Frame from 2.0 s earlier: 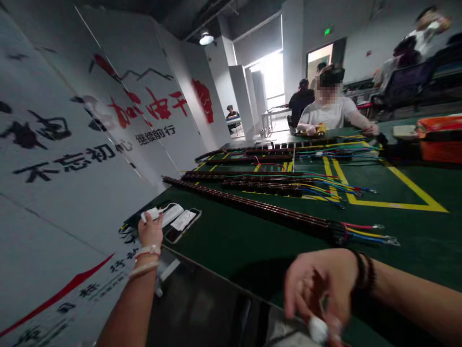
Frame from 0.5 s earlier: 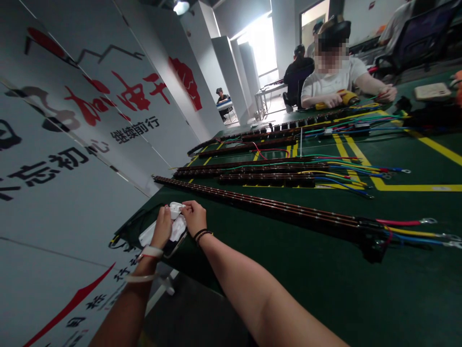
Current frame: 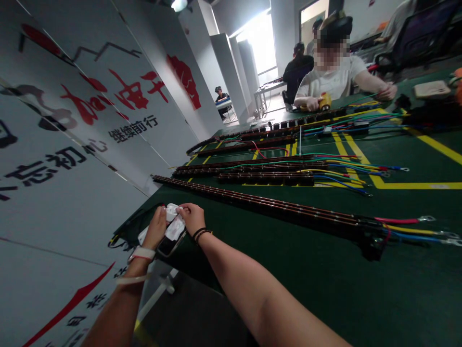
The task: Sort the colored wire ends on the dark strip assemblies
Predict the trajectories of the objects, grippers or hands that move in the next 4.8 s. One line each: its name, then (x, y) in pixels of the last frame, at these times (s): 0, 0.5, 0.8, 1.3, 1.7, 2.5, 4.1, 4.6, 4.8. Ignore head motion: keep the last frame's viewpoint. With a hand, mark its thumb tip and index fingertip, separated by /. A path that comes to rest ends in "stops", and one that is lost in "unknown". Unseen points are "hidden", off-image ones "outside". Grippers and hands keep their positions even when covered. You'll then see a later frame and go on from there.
small white earbud: hidden hidden hidden (183, 208) (198, 239) hidden hidden hidden hidden
right hand: (178, 210)/(177, 209) (176, 212)/(179, 210) (181, 207)/(182, 207) (187, 202)/(188, 204) (197, 235)/(196, 232) (423, 235)/(404, 230) (418, 248)/(398, 242) (418, 250)/(399, 245) (417, 251)/(398, 246)

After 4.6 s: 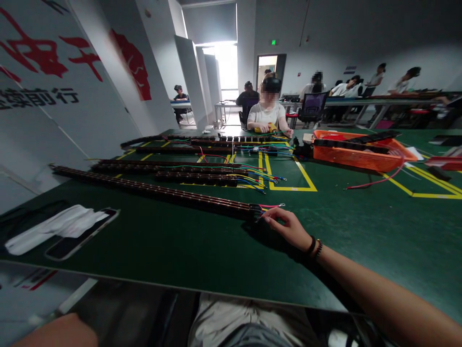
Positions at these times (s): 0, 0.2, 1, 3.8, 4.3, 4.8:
right hand: (267, 219)/(263, 220) (266, 220)/(263, 220) (263, 226)/(263, 227) (264, 246)/(249, 247) unknown

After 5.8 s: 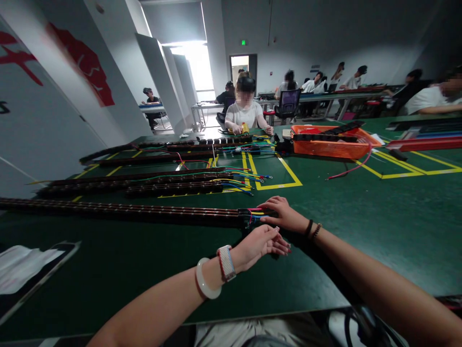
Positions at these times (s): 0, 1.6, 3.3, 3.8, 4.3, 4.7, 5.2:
long dark strip assembly with black end block: (130, 211) (123, 200) (138, 184) (133, 186) stops
dark strip assembly with white zip tie: (166, 159) (166, 159) (166, 159) (163, 157) (159, 156) (148, 145) (148, 167)
left hand: (279, 227)/(282, 239) (146, 205)/(111, 208) (140, 179)/(123, 189) unknown
right hand: (261, 221)/(258, 209) (239, 198)/(237, 186) (227, 157)/(229, 156) unknown

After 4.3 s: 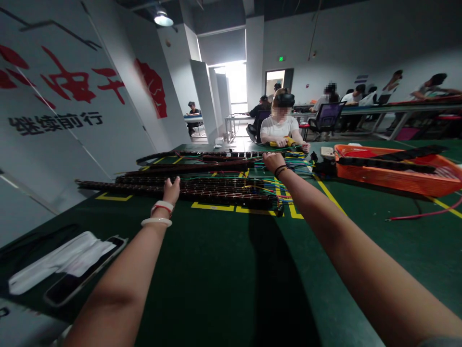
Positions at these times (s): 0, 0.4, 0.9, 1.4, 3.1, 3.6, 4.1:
dark strip assembly with white zip tie: (199, 169) (193, 161) (189, 178) (171, 201) (162, 230) (162, 233) (162, 228)
left hand: (181, 174)/(178, 173) (184, 168)/(204, 166) (179, 179)/(191, 174) (170, 201)/(183, 198) (269, 279)/(278, 282) (264, 257)/(274, 259) (263, 244)/(278, 252)
right hand: (266, 159)/(266, 158) (260, 143)/(257, 143) (260, 190)/(258, 185) (268, 223)/(261, 213) (259, 269)/(266, 270) unknown

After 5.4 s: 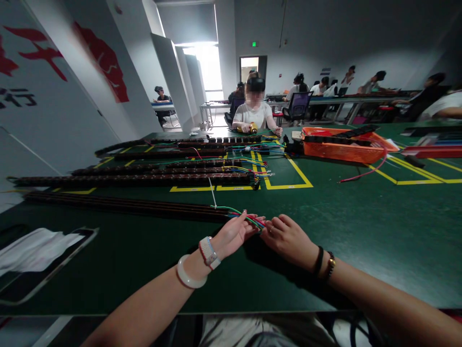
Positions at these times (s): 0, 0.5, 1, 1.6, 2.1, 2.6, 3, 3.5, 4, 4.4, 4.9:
left hand: (248, 211)/(258, 216) (249, 212)/(259, 216) (252, 218)/(258, 217) (249, 213)/(257, 219) (249, 214)/(255, 221) (249, 214)/(256, 220) (248, 212)/(258, 220) (256, 218)/(263, 236) (257, 219)/(263, 235) (259, 219)/(264, 236) (252, 218)/(263, 224)
right hand: (265, 238)/(263, 235) (266, 199)/(271, 199) (261, 214)/(266, 211) (261, 213)/(269, 215) (260, 212)/(267, 216) (261, 227)/(276, 237) (263, 232)/(272, 241) (269, 226)/(274, 228) (263, 205)/(266, 206) (244, 218)/(247, 215) (248, 218)/(253, 220)

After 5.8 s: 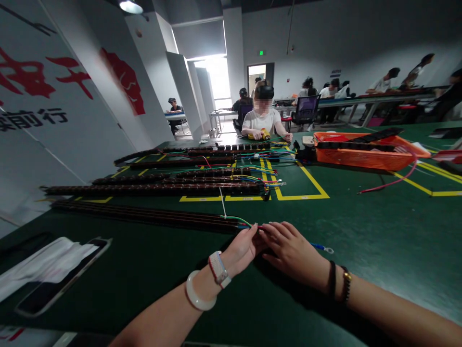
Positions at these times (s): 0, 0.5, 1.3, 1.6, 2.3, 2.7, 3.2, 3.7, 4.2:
right hand: (265, 254)/(260, 234) (274, 256)/(272, 246) (281, 225)/(283, 226) (280, 221)/(284, 224) (279, 213)/(284, 220) (269, 228)/(280, 234) (270, 229)/(281, 235) (270, 226)/(278, 231) (276, 241)/(293, 245)

